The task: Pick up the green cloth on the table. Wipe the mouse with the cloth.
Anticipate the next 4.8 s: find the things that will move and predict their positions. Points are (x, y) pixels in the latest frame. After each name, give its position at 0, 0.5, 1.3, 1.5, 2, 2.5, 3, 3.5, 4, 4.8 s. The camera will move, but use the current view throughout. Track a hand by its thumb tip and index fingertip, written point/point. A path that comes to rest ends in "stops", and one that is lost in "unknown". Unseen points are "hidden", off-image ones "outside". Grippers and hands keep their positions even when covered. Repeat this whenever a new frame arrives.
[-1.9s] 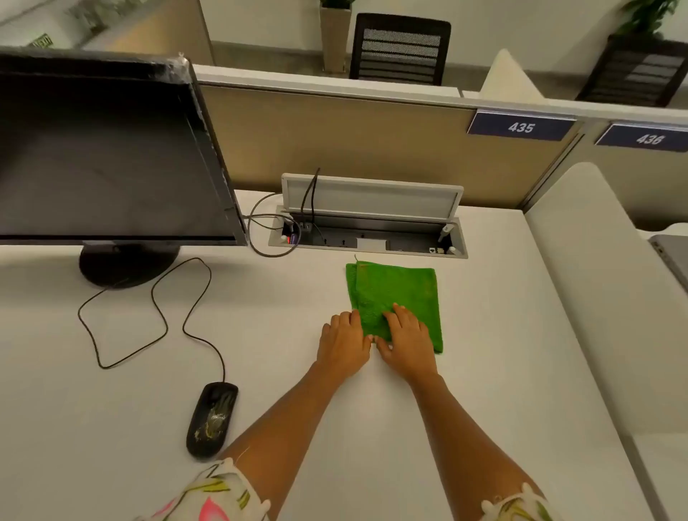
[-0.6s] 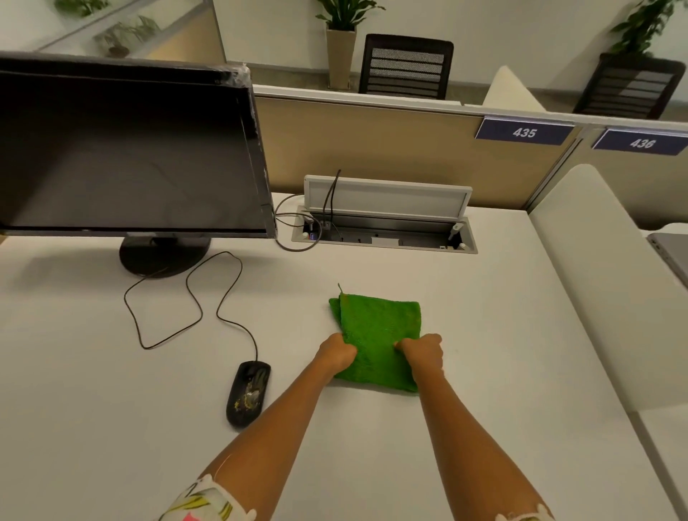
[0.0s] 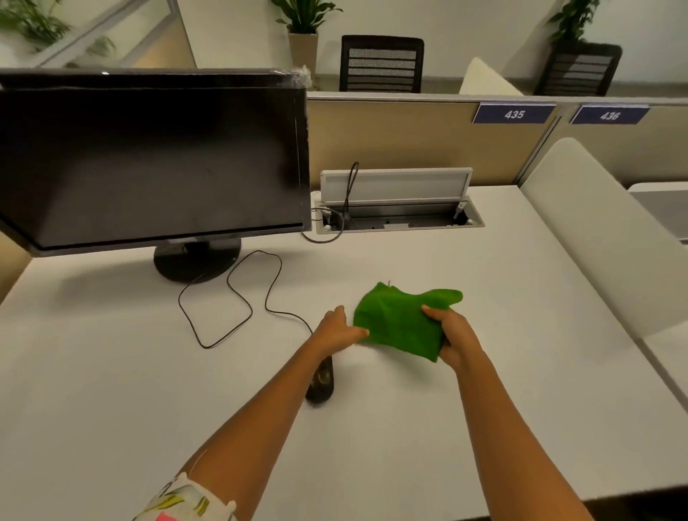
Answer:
green cloth: (404, 319) (387, 311) (330, 319) (332, 320) (332, 325) (326, 329) (330, 326) (340, 334) (338, 341) (342, 350)
left hand: (364, 331)/(340, 309) (297, 407)/(287, 341) (319, 405)/(304, 342) (320, 404)/(302, 344) (321, 401)/(300, 351) (323, 403)/(301, 373) (325, 400)/(300, 366) (326, 401)/(295, 361) (324, 399)/(297, 361) (321, 399)/(296, 362)
right hand: (420, 311)/(420, 307) (389, 323)/(383, 330) (338, 362)/(325, 343) (341, 360)/(331, 342) (327, 345)/(326, 357) (313, 363)/(328, 345) (322, 347)/(330, 344) (334, 350)/(338, 345) (334, 353)/(322, 349) (332, 371)/(330, 365)

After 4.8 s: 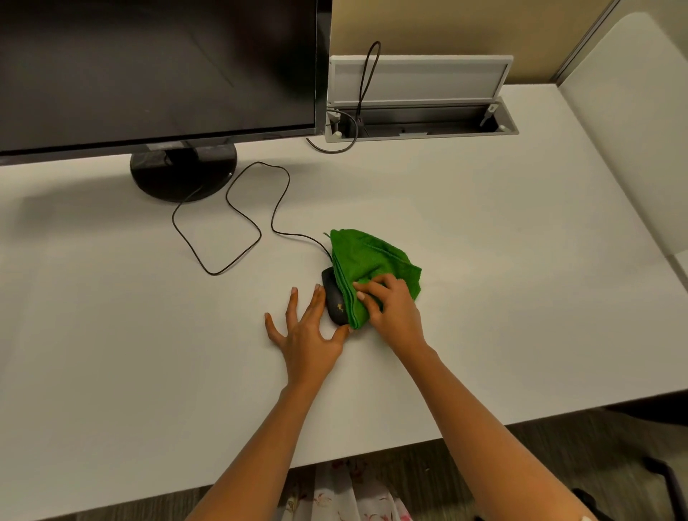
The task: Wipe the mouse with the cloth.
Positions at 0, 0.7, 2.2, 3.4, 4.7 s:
green cloth: (371, 273) (392, 289) (388, 298) (376, 322) (392, 340)
left hand: (351, 324)/(320, 287) (349, 322)/(323, 285) (343, 325)/(327, 267) (326, 290)/(344, 253) (330, 288)/(352, 270)
right hand: (361, 295)/(358, 289) (351, 305)/(348, 277) (358, 327)/(343, 305) (327, 306)/(350, 277) (376, 349)/(359, 320)

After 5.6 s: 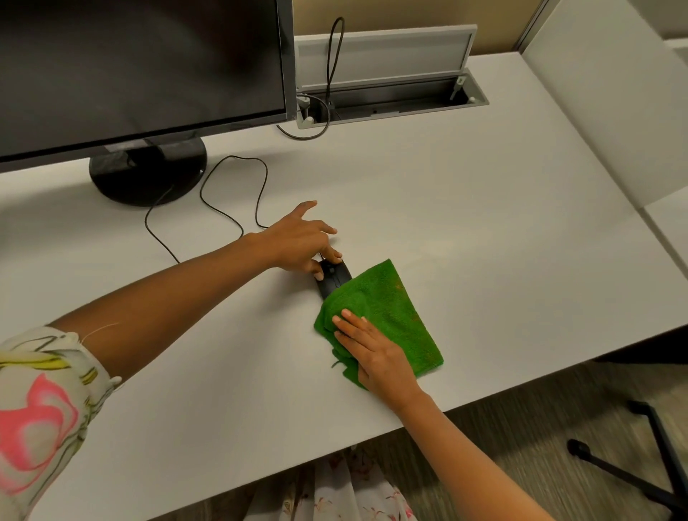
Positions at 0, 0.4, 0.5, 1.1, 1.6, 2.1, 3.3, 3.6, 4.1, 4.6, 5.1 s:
green cloth: (377, 323) (366, 310) (365, 310) (361, 311) (365, 306) (356, 313) (362, 324) (366, 326) (391, 306) (360, 270) (359, 270)
left hand: (322, 273)/(338, 260) (321, 271)/(336, 263) (320, 270)/(337, 263) (320, 271)/(340, 257) (320, 268)/(339, 258) (320, 273)/(340, 259) (321, 274)/(338, 258) (321, 276)/(339, 261) (318, 275)/(332, 241) (354, 320)/(322, 299) (341, 329)/(317, 294)
right hand: (360, 344)/(338, 328) (337, 303)/(342, 305) (330, 286)/(340, 301) (319, 305)/(326, 278) (331, 289)/(333, 272) (324, 299)/(330, 274) (337, 318)/(335, 291) (350, 312)/(345, 290) (391, 268)/(392, 258) (346, 283)/(327, 276) (323, 295)/(315, 259)

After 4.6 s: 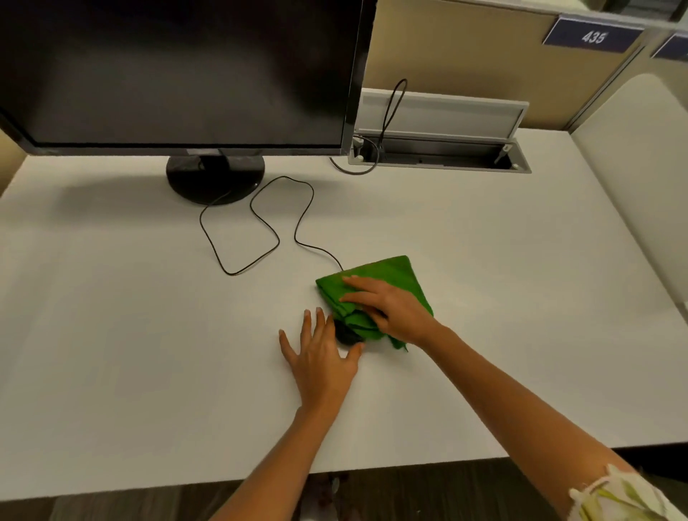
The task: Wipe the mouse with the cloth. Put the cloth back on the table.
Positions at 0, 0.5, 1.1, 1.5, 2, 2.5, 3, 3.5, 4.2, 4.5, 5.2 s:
green cloth: (377, 299) (376, 299) (371, 286) (371, 301) (367, 282) (369, 284) (371, 284) (370, 286) (371, 280) (384, 272) (421, 219)
left hand: (361, 345)/(335, 319) (347, 351)/(332, 313) (361, 340)/(335, 314) (351, 345)/(336, 318) (363, 341)/(331, 314) (362, 344)/(330, 317) (362, 348)/(335, 331) (361, 350)/(335, 333) (362, 345)/(336, 333) (363, 340)/(334, 331) (430, 256)/(371, 196)
right hand: (362, 308)/(345, 298) (338, 314)/(337, 280) (333, 276)/(330, 266) (345, 318)/(336, 297) (344, 293)/(332, 283) (346, 294)/(335, 283) (347, 292)/(338, 285) (344, 292)/(337, 285) (344, 282)/(343, 275) (364, 254)/(363, 251) (452, 193)/(437, 190)

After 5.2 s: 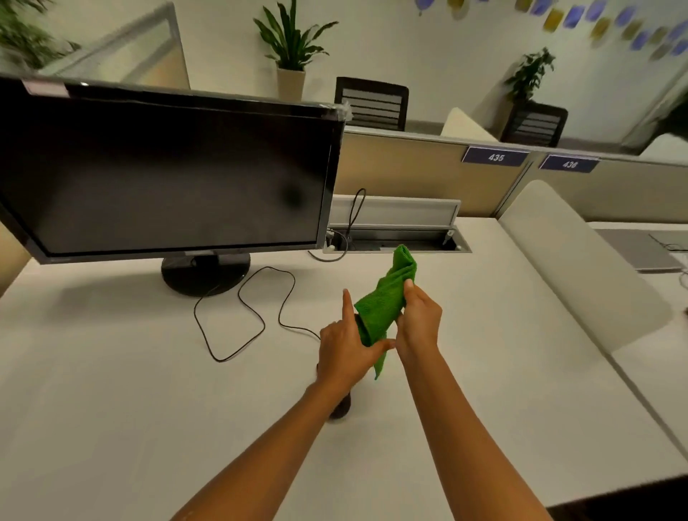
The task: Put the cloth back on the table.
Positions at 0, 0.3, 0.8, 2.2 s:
green cloth: (386, 304) (377, 305) (392, 282) (413, 282)
left hand: (396, 333)/(345, 287) (387, 289)/(363, 244) (394, 258)/(362, 234) (388, 277)/(382, 252)
right hand: (407, 282)/(395, 282) (424, 267)/(415, 267) (424, 276)/(410, 275) (438, 279)/(440, 265)

